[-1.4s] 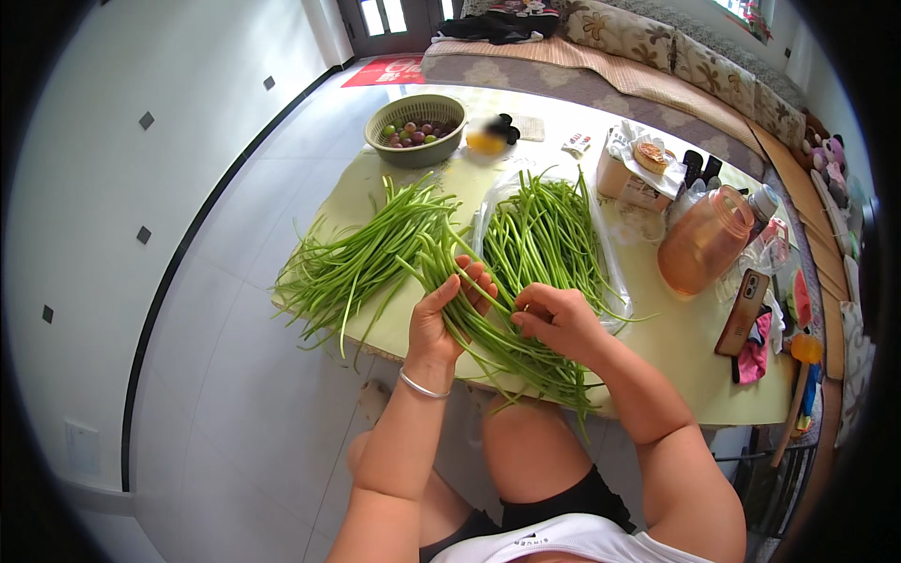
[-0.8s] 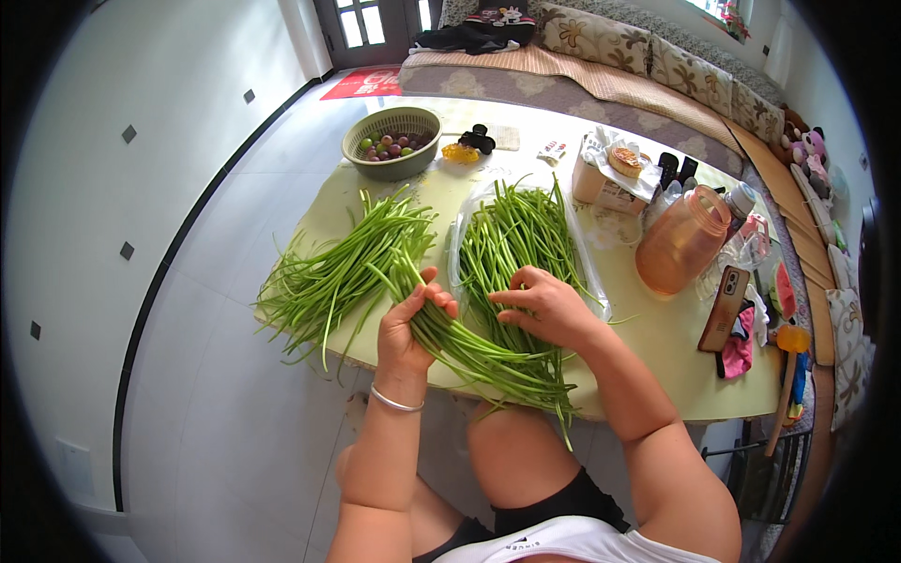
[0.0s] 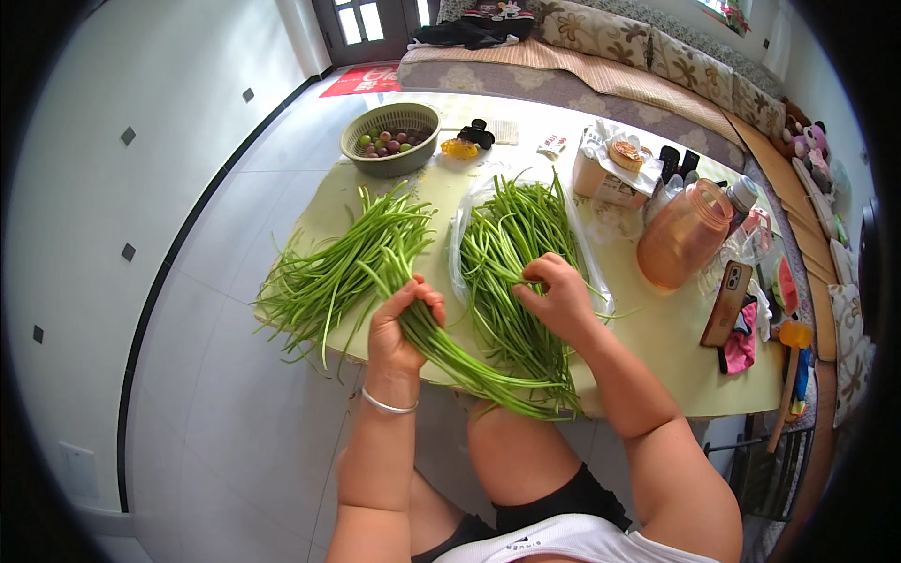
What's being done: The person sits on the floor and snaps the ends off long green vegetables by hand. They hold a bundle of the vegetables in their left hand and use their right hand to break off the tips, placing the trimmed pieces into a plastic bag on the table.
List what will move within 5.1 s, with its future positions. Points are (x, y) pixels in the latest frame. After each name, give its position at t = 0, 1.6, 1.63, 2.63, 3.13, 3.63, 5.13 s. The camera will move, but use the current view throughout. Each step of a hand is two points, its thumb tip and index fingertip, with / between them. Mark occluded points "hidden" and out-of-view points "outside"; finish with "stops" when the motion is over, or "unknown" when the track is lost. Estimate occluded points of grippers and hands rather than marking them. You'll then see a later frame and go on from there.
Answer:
thick bundle of long green stalks: (443, 345) (482, 347) (483, 347) (487, 352) (473, 346) (470, 341) (478, 340)
left hand: (406, 285)/(416, 274) (480, 309)/(490, 292) (480, 309)/(490, 292) (489, 308)/(498, 295) (460, 300)/(475, 281) (454, 294)/(458, 285) (463, 291)/(467, 284)
right hand: (520, 289)/(529, 281) (543, 254)/(527, 233) (544, 254)/(528, 233) (513, 295)/(501, 281) (533, 281)/(551, 275) (533, 272)/(538, 271) (505, 301)/(515, 305)

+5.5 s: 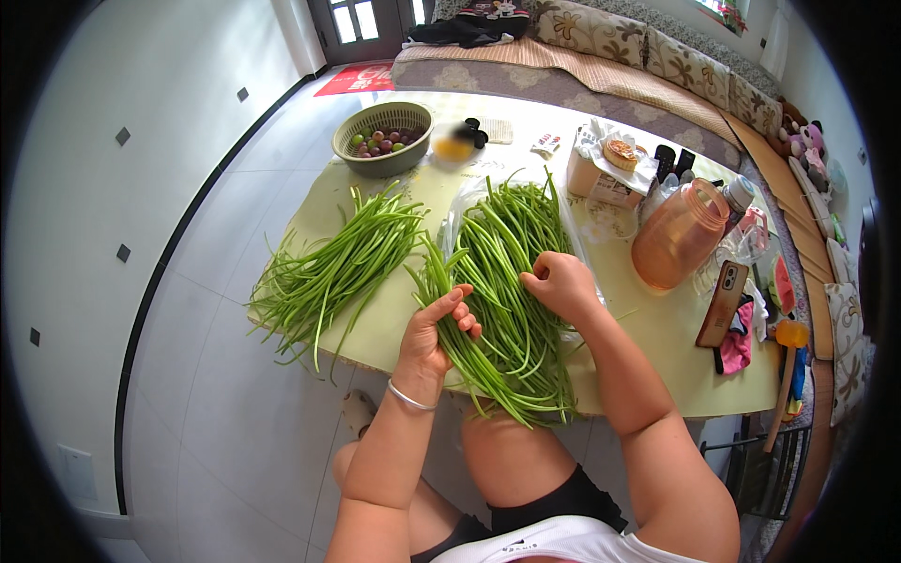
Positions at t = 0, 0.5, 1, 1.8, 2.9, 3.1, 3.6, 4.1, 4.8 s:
left hand: (452, 293)/(462, 289) (450, 295)/(453, 290) (451, 310)/(451, 286) (431, 280)/(439, 284) (430, 290)/(441, 284) (435, 290)/(448, 284) (439, 293)/(447, 289) (440, 292)/(448, 288) (447, 294)/(464, 286)
right hand: (526, 275)/(542, 278) (507, 305)/(522, 301) (500, 320)/(512, 314) (495, 327)/(486, 273) (524, 276)/(535, 273) (528, 280)/(535, 277) (519, 282)/(530, 272) (516, 282)/(525, 277) (495, 315)/(500, 303)

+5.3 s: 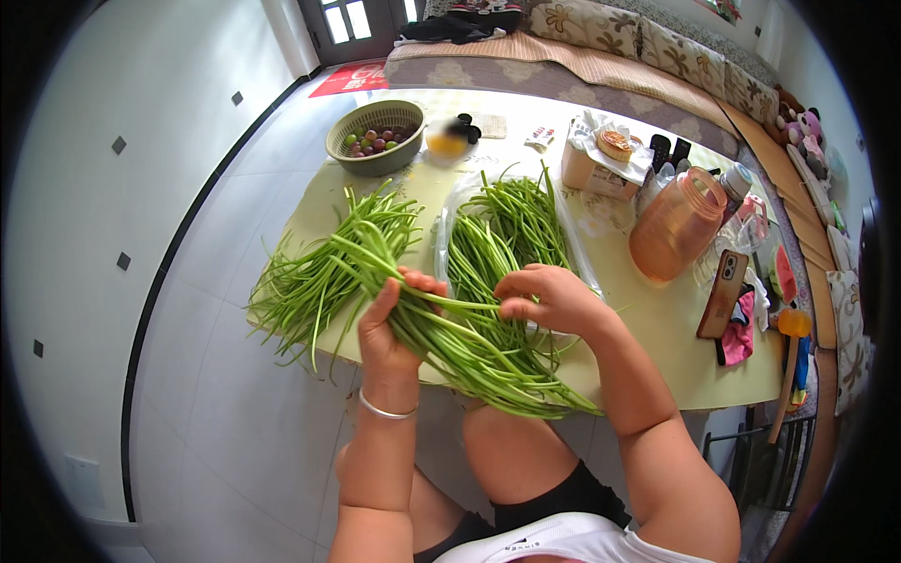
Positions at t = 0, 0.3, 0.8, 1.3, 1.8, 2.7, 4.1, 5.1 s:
thick bundle of long green stalks: (436, 331) (400, 338) (373, 350) (356, 329) (446, 331) (454, 322) (440, 326) (445, 328)
left hand: (386, 281)/(398, 272) (341, 290)/(362, 265) (299, 288)/(325, 260) (283, 287)/(304, 261) (415, 281)/(423, 274) (432, 278)/(440, 273) (399, 281)/(409, 277) (421, 285)/(429, 273)
right hand: (503, 310)/(507, 299) (519, 286)/(527, 283) (518, 298)/(516, 292) (541, 248)/(542, 251) (546, 247)/(556, 245) (514, 278)/(521, 276) (508, 316)/(484, 296) (510, 288)/(514, 280)

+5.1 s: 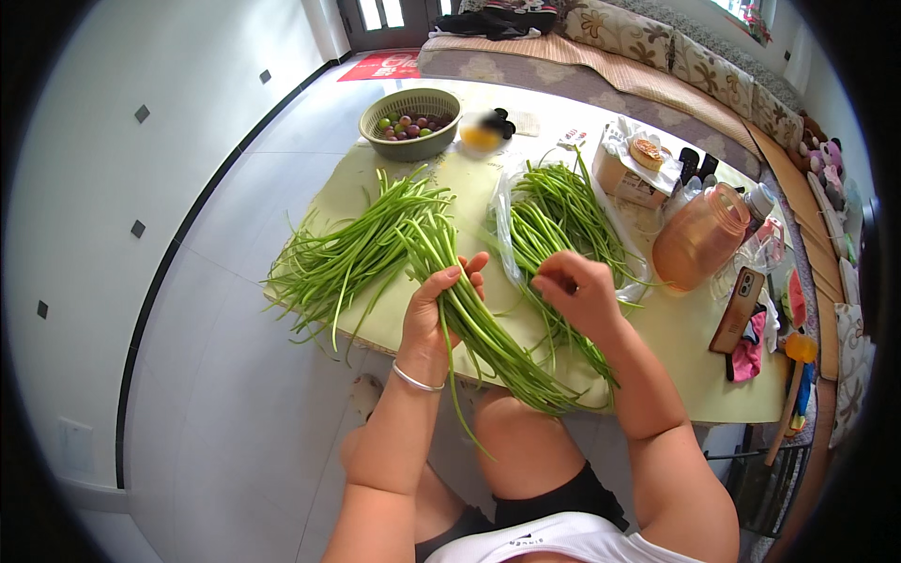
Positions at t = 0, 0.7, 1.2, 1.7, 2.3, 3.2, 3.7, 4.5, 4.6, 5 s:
thick bundle of long green stalks: (472, 317) (387, 335) (244, 374) (370, 250) (378, 265) stops
left hand: (452, 271)/(461, 260) (307, 269)/(318, 247) (179, 376)/(172, 366) (410, 253)/(415, 236) (456, 283)/(413, 207) (437, 321)/(434, 314) (512, 317)/(508, 312) (540, 353)/(533, 346) (537, 342)/(533, 335) (525, 303)/(525, 299)
right hand: (539, 283)/(545, 275) (524, 296)/(524, 292) (543, 267)/(542, 266) (548, 262)/(549, 262) (559, 256)/(571, 247) (561, 257)/(570, 257) (559, 258)/(571, 257) (567, 251)/(564, 240) (555, 267)/(546, 253) (540, 309)/(530, 298)

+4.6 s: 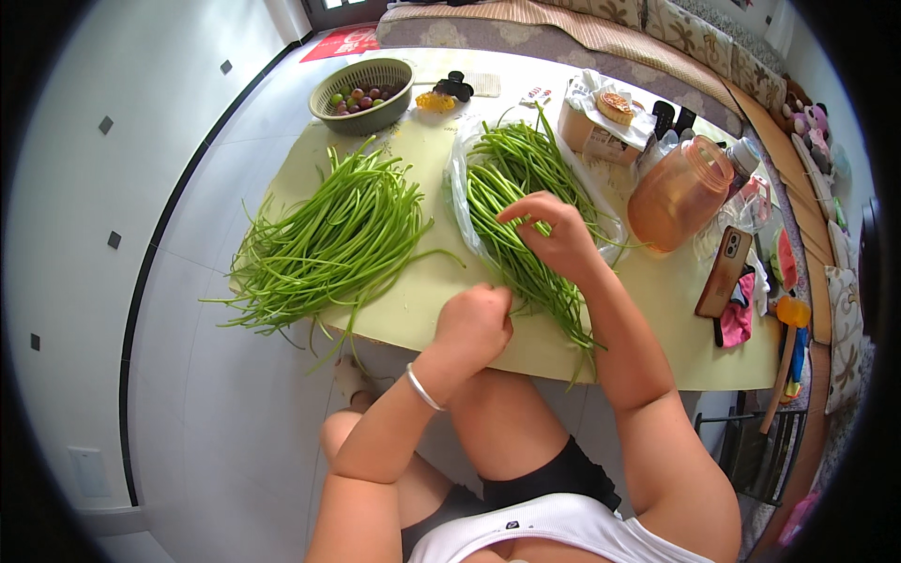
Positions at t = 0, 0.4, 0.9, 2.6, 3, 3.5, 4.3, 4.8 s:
small bunch of long green stalks: hidden (497, 288) (501, 292) (456, 290) (449, 288) (448, 300) (445, 285) (443, 282)
left hand: (504, 314)/(499, 307) (483, 275)/(483, 271) (484, 273)/(478, 275) (450, 250)/(478, 247) (440, 242)/(467, 235) (434, 245)/(457, 239) (429, 240)/(450, 223) (420, 242)/(440, 220)
right hand: (516, 233)/(506, 218) (502, 279)/(492, 269) (524, 227)/(534, 217) (533, 226)/(543, 232) (490, 329)/(509, 322) (516, 235)/(531, 229) (490, 259)/(496, 252) (484, 259)/(492, 253)

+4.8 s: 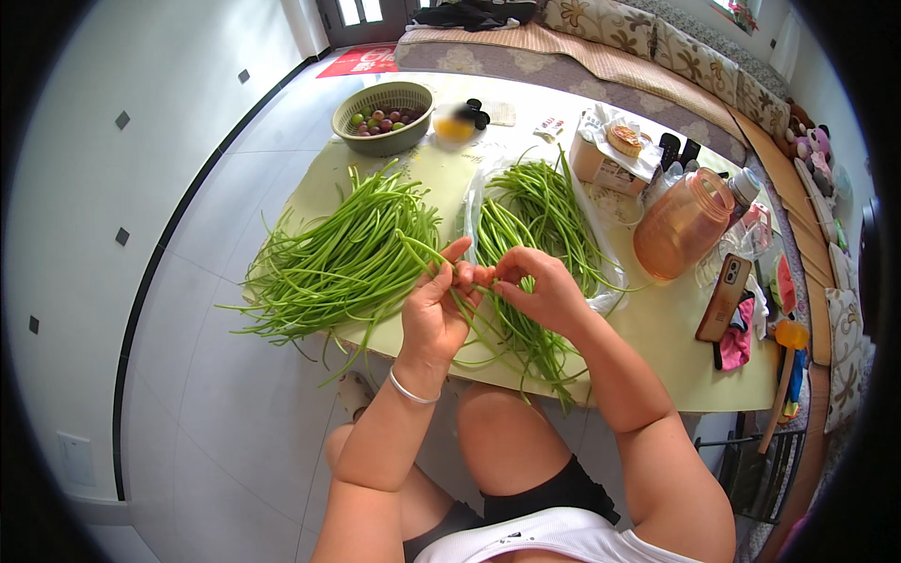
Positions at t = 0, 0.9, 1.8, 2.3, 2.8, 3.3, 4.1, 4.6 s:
small bunch of long green stalks: (459, 303) (454, 304) (396, 281) (421, 313) (449, 304) (418, 312) (410, 311) (449, 319)
left hand: (439, 263)/(459, 244) (446, 259)/(469, 249) (347, 245)/(357, 240) (406, 253)/(422, 256) (437, 253)/(462, 249) (403, 249)/(426, 242) (367, 241)/(394, 231) (449, 264)/(463, 267)
right hand: (498, 282)/(506, 277) (519, 263)/(528, 256) (507, 275)/(531, 281) (524, 258)/(538, 258) (498, 287)/(510, 279) (522, 258)/(535, 258) (506, 268)/(527, 267) (524, 257)/(533, 255)

